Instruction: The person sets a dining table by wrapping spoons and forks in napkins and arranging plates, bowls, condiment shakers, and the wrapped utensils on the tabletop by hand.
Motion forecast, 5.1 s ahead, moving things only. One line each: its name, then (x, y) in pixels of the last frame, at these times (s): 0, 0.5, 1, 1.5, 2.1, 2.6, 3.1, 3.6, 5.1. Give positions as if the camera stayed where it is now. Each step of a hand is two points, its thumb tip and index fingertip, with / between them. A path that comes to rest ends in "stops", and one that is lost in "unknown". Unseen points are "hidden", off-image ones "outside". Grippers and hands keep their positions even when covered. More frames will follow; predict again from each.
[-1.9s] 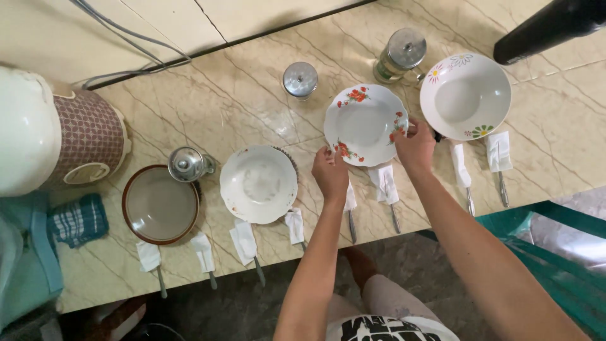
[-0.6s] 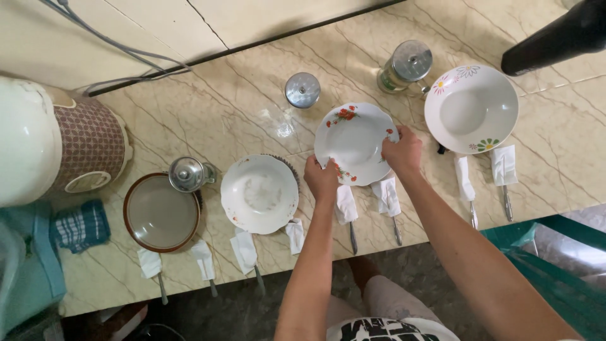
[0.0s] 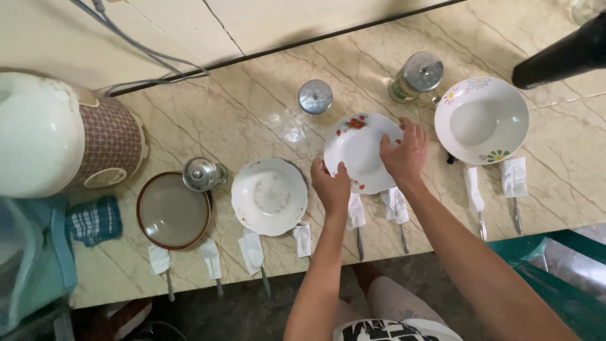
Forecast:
white scalloped plate: (270, 196) (270, 196) (274, 196) (277, 189) (275, 177) (271, 179) (278, 185) stops
brown-rimmed bowl: (174, 210) (174, 210) (174, 210) (174, 210) (174, 210) (174, 210) (174, 210) (188, 224) (194, 201)
napkin-wrapped utensil: (163, 268) (163, 268) (163, 268) (163, 268) (163, 268) (163, 268) (163, 268) (163, 268) (165, 285)
left hand: (341, 161)/(324, 155) (288, 187)/(277, 182) (249, 207)/(231, 206) (248, 198)/(250, 198) (244, 187)/(247, 187) (240, 200)/(242, 197) (176, 228)/(172, 225) (160, 238)/(159, 236) (162, 265)/(156, 256)
right hand: (386, 136)/(402, 118) (331, 151)/(337, 141) (305, 192)/(315, 178) (307, 186)/(314, 182) (305, 173)/(312, 171) (300, 178)/(312, 165) (231, 208)/(237, 200) (211, 230)/(219, 227) (176, 265)/(183, 258)

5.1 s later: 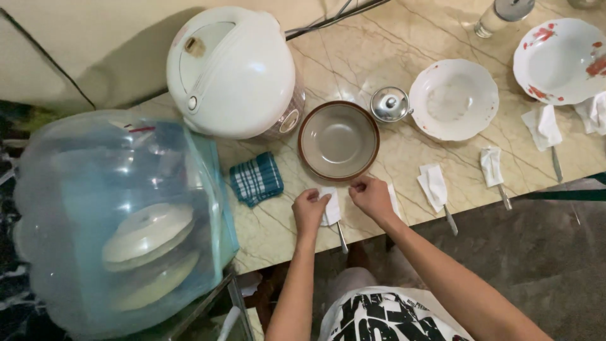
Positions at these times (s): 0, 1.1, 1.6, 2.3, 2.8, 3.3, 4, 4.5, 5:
napkin-wrapped utensil: (393, 201) (393, 201) (393, 201) (397, 212) (399, 203) (394, 200) (384, 192) stops
napkin-wrapped utensil: (437, 195) (437, 195) (437, 195) (437, 195) (437, 195) (437, 195) (452, 188) (454, 181) (449, 169)
left hand: (328, 195)/(316, 190) (323, 200)/(319, 197) (323, 201)/(318, 198) (376, 198)/(370, 196) (391, 192)/(386, 190) (386, 191)/(381, 188) (438, 179)/(429, 181) (438, 172)/(432, 173) (428, 161)/(423, 162)
right hand: (353, 188)/(354, 183) (332, 197)/(336, 193) (334, 200)/(336, 194) (394, 192)/(396, 184) (401, 191)/(404, 184) (396, 188)/(399, 180) (451, 173)/(456, 166) (446, 170)/(447, 165) (435, 161)/(437, 156)

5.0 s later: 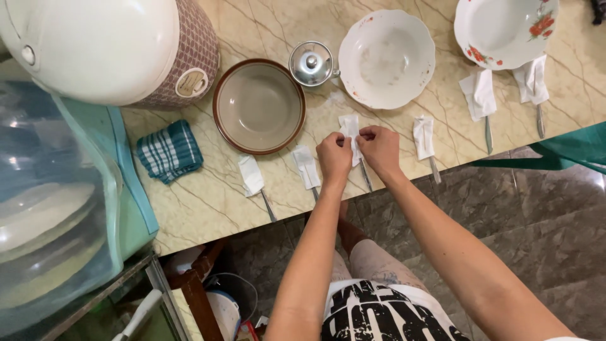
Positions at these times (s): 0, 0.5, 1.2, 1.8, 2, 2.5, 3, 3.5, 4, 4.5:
white scalloped plate: (386, 60) (386, 60) (386, 60) (386, 60) (386, 60) (386, 60) (388, 49) (381, 52) (380, 53) (381, 48)
napkin-wrapped utensil: (354, 148) (350, 144) (401, 111) stops
napkin-wrapped utensil: (426, 146) (426, 146) (427, 137) (414, 133) (412, 132) (414, 121) stops
left hand: (349, 137)/(345, 137) (345, 135)/(341, 135) (408, 126)/(402, 126) (408, 121)/(404, 121) (404, 119)/(400, 119) (390, 105)/(385, 111) (342, 72)/(331, 76) (340, 55)/(336, 69) (343, 56)/(331, 64) (376, 64)/(367, 65)
right hand: (358, 136)/(362, 131) (355, 135)/(358, 129) (433, 114)/(437, 106) (421, 122)/(423, 116) (417, 121)/(419, 114) (432, 95)/(437, 86) (424, 57)/(428, 47) (415, 60)/(419, 51) (414, 63)/(419, 56) (466, 40)/(477, 24)

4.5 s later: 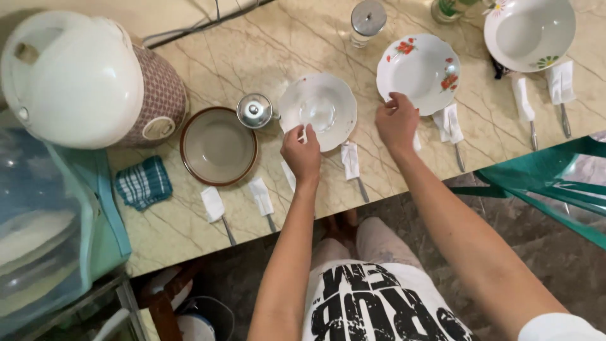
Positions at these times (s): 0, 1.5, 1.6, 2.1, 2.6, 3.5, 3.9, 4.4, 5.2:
white plate with red flowers: (419, 74) (410, 78) (411, 77) (414, 77) (414, 77) (414, 77) (414, 77) (414, 77) (405, 84)
napkin-wrapped utensil: (417, 144) (417, 144) (417, 144) (417, 144) (396, 153) (385, 163) stops
napkin-wrapped utensil: (451, 132) (451, 132) (451, 132) (451, 132) (451, 132) (445, 139) (438, 143) (433, 142) (432, 153)
left hand: (308, 129)/(303, 129) (384, 92)/(378, 95) (387, 93)/(380, 98) (397, 122)/(385, 121) (390, 147)/(386, 145) (440, 130)/(435, 131) (432, 131)/(429, 131) (426, 130)/(422, 132) (380, 105)/(368, 97)
right hand: (384, 105)/(391, 93) (437, 72)/(434, 67) (437, 68)/(447, 56) (434, 99)/(441, 100) (401, 143)/(403, 139) (452, 122)/(453, 118) (442, 127)/(442, 123) (439, 125)/(440, 120) (434, 86)/(433, 84)

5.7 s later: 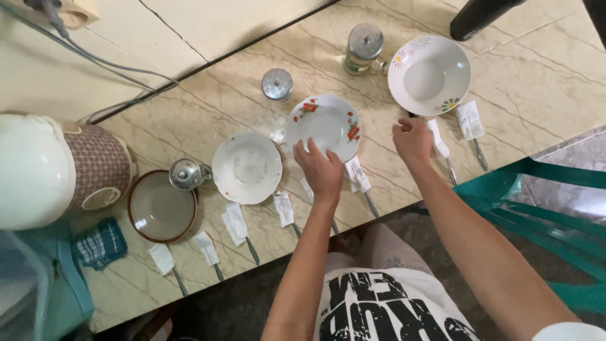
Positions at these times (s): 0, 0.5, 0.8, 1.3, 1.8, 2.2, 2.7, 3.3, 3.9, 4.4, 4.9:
small glass with metal lid: (277, 85) (277, 85) (277, 85) (277, 85) (277, 85) (277, 85) (277, 85) (277, 85) (277, 85) (277, 85) (285, 76)
napkin-wrapped utensil: (441, 148) (441, 148) (449, 155) (416, 164) (409, 161) stops
napkin-wrapped utensil: (472, 130) (472, 130) (472, 130) (472, 130) (472, 130) (478, 135) (465, 136) (446, 143) (445, 135) stops
left hand: (328, 152)/(309, 140) (418, 151)/(416, 153) (446, 147)/(441, 147) (410, 156)/(407, 157) (424, 144)/(417, 147) (471, 128)/(465, 134) (464, 127)/(459, 130) (438, 133)/(429, 137) (389, 67)/(378, 73) (292, 89)/(284, 93) (279, 78)/(273, 78)
right hand: (397, 126)/(402, 121) (456, 142)/(456, 139) (451, 148)/(451, 146) (417, 157)/(418, 155) (462, 130)/(465, 130) (490, 120)/(493, 115) (471, 128)/(472, 125) (455, 130)/(459, 126) (467, 75)/(472, 66) (327, 83)/(327, 77) (293, 71)/(291, 71)

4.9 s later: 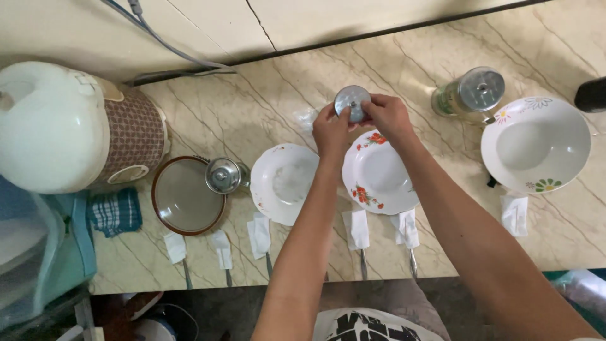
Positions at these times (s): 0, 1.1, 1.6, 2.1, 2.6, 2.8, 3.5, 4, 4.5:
large white bowl with daisies: (536, 144) (536, 144) (536, 144) (536, 144) (536, 144) (536, 144) (536, 144) (536, 144) (520, 152)
small glass with metal lid: (352, 104) (324, 148) (316, 149) stops
green-printed glass mug with metal lid: (468, 94) (468, 94) (468, 94) (455, 94) (446, 109) (440, 118) (433, 131) stops
left hand: (345, 107)/(338, 102) (319, 150)/(316, 146) (386, 117)/(378, 110) (452, 99)/(434, 86) (440, 110)/(426, 99) (434, 119)/(421, 108) (431, 139)/(405, 130) (486, 181)/(476, 178) (480, 171)/(475, 171)
right hand: (363, 102)/(359, 99) (336, 145)/(337, 138) (465, 96)/(473, 89) (471, 98)/(472, 83) (461, 111)/(463, 98) (455, 119)/(457, 106) (472, 136)/(478, 123) (544, 177)/(563, 168) (556, 170)/(561, 158)

